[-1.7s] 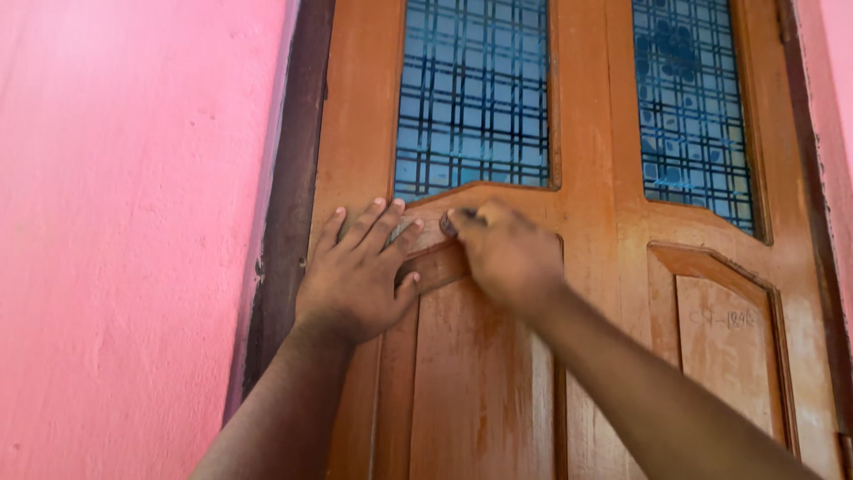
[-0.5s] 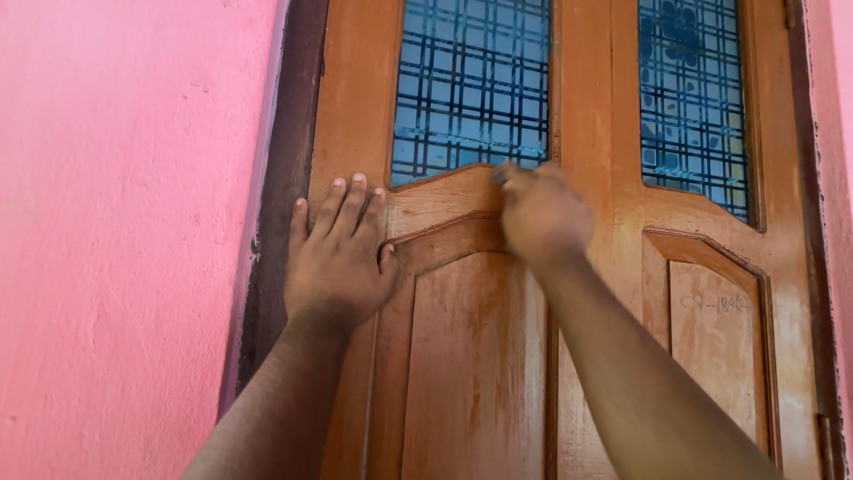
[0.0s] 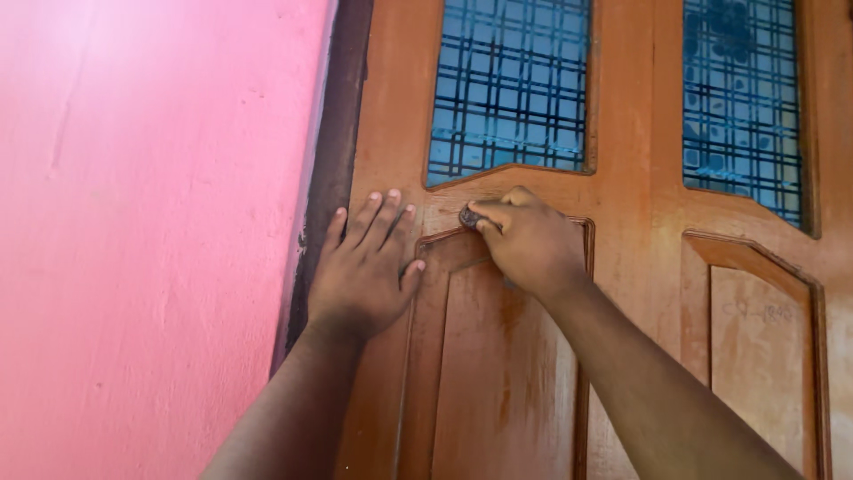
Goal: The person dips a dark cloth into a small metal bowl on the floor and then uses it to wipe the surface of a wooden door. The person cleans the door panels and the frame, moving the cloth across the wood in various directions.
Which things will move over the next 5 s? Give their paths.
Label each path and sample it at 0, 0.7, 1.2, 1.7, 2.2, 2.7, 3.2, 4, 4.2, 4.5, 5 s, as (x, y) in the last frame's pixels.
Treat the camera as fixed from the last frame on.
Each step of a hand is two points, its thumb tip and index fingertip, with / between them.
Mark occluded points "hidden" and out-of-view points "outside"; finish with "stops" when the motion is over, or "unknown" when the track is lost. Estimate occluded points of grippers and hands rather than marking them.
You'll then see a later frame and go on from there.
dark cloth: (471, 216) (428, 217) (427, 221) (398, 219) (391, 176) (354, 171) (362, 153) (360, 151) (389, 92) (404, 143) (385, 206)
left hand: (418, 263)/(406, 205) (415, 267)/(402, 210) (390, 257)/(376, 209) (350, 256)/(334, 198) (333, 252)/(334, 203) (330, 251)/(328, 203) (327, 253)/(323, 202) (332, 255)/(334, 203) (330, 254)/(332, 202) (332, 258)/(332, 209) (322, 274)/(330, 225)
right hand: (483, 226)/(476, 210) (441, 228)/(435, 216) (434, 237)/(433, 222) (407, 232)/(401, 219) (403, 187)/(398, 182) (370, 178)/(360, 174) (372, 161)/(367, 159) (368, 169)/(359, 159) (399, 98)/(395, 93) (411, 152)/(408, 139) (392, 215)/(389, 207)

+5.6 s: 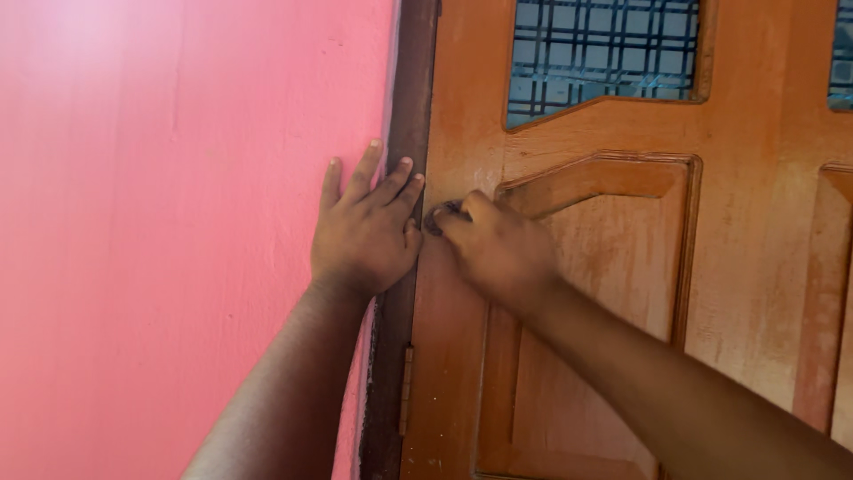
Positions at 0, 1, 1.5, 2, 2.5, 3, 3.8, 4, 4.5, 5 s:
dark cloth: (440, 217) (440, 221) (468, 235) (490, 241) (475, 243) (442, 245) (410, 263) (404, 185) (390, 132) (407, 122)
left hand: (409, 223)/(414, 177) (402, 230)/(417, 191) (404, 233)/(418, 196) (406, 235)/(417, 197) (397, 253)/(412, 223) (393, 262)/(404, 242) (371, 256)/(372, 207) stops
right hand: (454, 232)/(439, 221) (449, 239)/(436, 225) (480, 247)/(467, 235) (516, 250)/(495, 239) (491, 251)/(477, 241) (448, 260)/(439, 244) (418, 283)/(402, 266) (422, 204)/(410, 193) (406, 144)/(404, 145) (409, 124)/(416, 134)

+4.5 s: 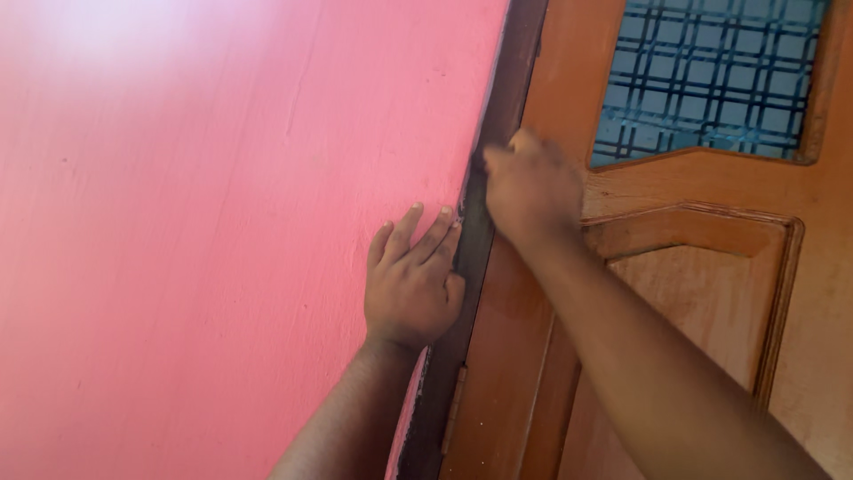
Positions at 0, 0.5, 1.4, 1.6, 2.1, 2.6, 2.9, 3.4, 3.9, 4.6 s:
dark cloth: (482, 159) (500, 152) (474, 245) (484, 278) (578, 269) (569, 273) (557, 338) (533, 334) (512, 336) (477, 334)
left hand: (445, 271)/(453, 227) (448, 268)/(456, 226) (450, 267)/(455, 226) (456, 261)/(466, 227) (459, 309)/(473, 272) (467, 337)/(478, 303) (483, 353)/(498, 329) (471, 346)/(481, 316) (463, 343)/(472, 309) (438, 330)/(440, 279)
right hand: (496, 172)/(493, 173) (501, 154)/(505, 164) (488, 261)/(482, 256) (491, 295)/(483, 286) (590, 287)/(574, 275) (576, 289)/(571, 263) (565, 354)/(556, 328) (550, 364)/(526, 330) (516, 332)/(531, 333) (475, 350)/(481, 337)

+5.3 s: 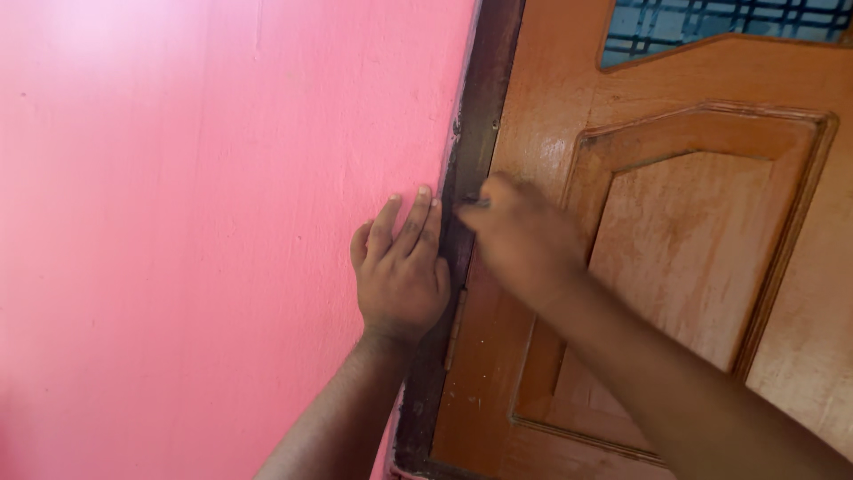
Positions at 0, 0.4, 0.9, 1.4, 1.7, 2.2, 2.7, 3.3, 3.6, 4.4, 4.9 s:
dark cloth: (469, 208) (464, 251) (538, 213) (590, 208) (605, 153) (715, 127) (705, 143) (781, 143) (711, 125) (780, 151) (782, 206)
left hand: (430, 254)/(433, 203) (431, 256)/(435, 201) (494, 281)/(511, 244) (537, 244)/(554, 204) (588, 206)/(588, 174) (629, 225)/(617, 129) (622, 224)/(646, 115) (616, 219)/(678, 114) (627, 193)/(695, 99) (643, 223)/(740, 135) (650, 245)/(735, 136)
right hand: (470, 229)/(474, 225) (468, 259)/(480, 254) (545, 234)/(533, 210) (598, 232)/(585, 212) (621, 170)/(597, 155) (730, 138)/(704, 120) (736, 156)/(683, 141) (802, 153)/(777, 132) (743, 135)/(708, 124) (796, 177)/(782, 147) (808, 181)/(800, 158)

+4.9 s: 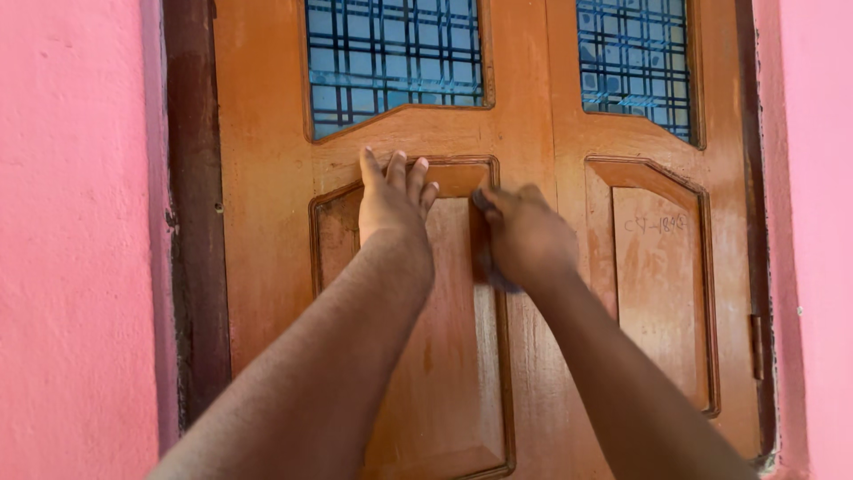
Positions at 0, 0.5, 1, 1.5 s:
dark cloth: (484, 235) (488, 263) stops
left hand: (396, 295)/(433, 186) (430, 315)/(437, 184) stops
right hand: (490, 213)/(484, 195) (495, 256)/(479, 231) stops

